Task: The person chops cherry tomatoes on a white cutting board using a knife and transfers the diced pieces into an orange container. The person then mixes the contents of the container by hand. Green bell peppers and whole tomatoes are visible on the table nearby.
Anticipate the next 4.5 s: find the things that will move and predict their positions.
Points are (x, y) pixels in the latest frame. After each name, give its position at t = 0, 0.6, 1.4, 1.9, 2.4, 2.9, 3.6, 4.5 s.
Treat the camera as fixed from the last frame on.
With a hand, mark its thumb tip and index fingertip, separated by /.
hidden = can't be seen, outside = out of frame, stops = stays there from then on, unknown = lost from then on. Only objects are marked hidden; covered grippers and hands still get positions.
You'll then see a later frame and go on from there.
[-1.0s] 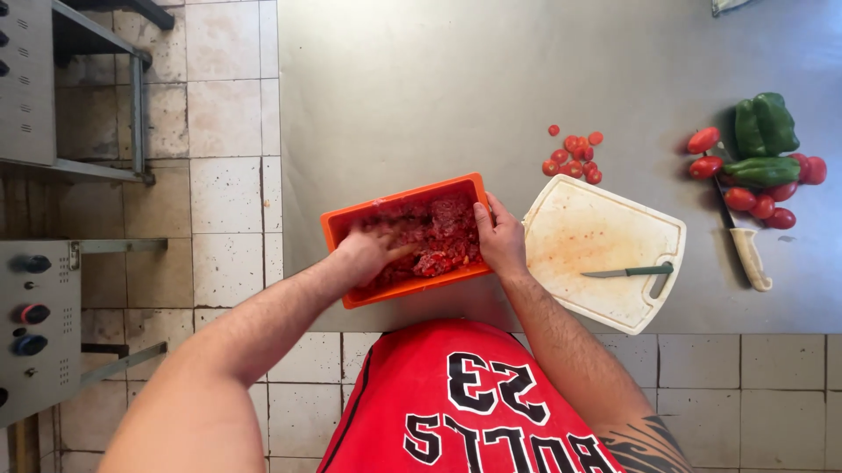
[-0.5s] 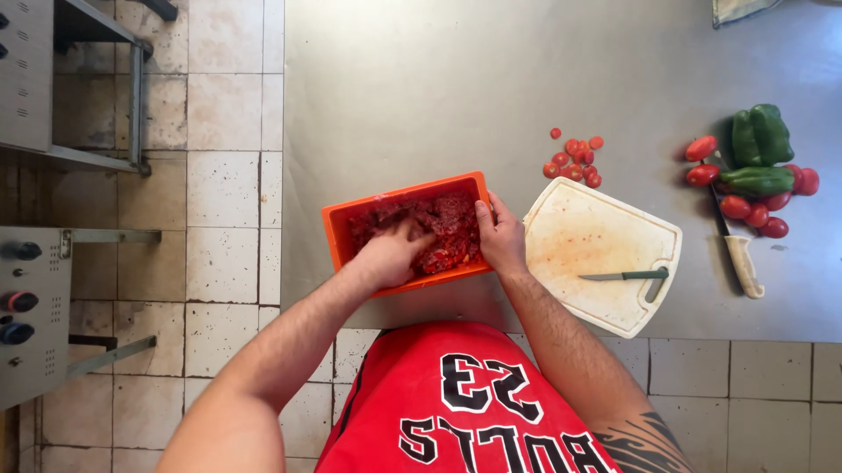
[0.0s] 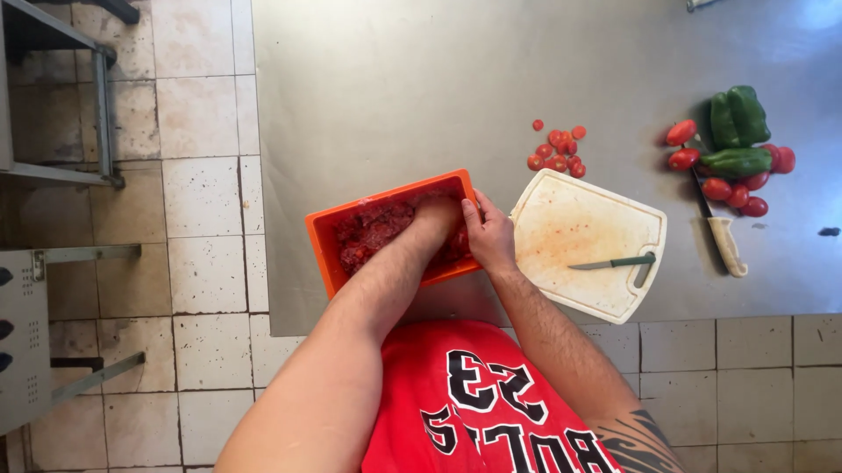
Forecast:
red minced meat and tomato mixture: (388, 233) (404, 239) (410, 242) (398, 231) (394, 234) (403, 240) (392, 234) (412, 237)
left hand: (461, 212)/(457, 209) (410, 251)/(427, 242) (391, 211)/(368, 215) (450, 246)/(467, 227) (442, 259)/(441, 245) (378, 266)/(395, 256) (459, 241)/(445, 199) (376, 279)/(362, 264)

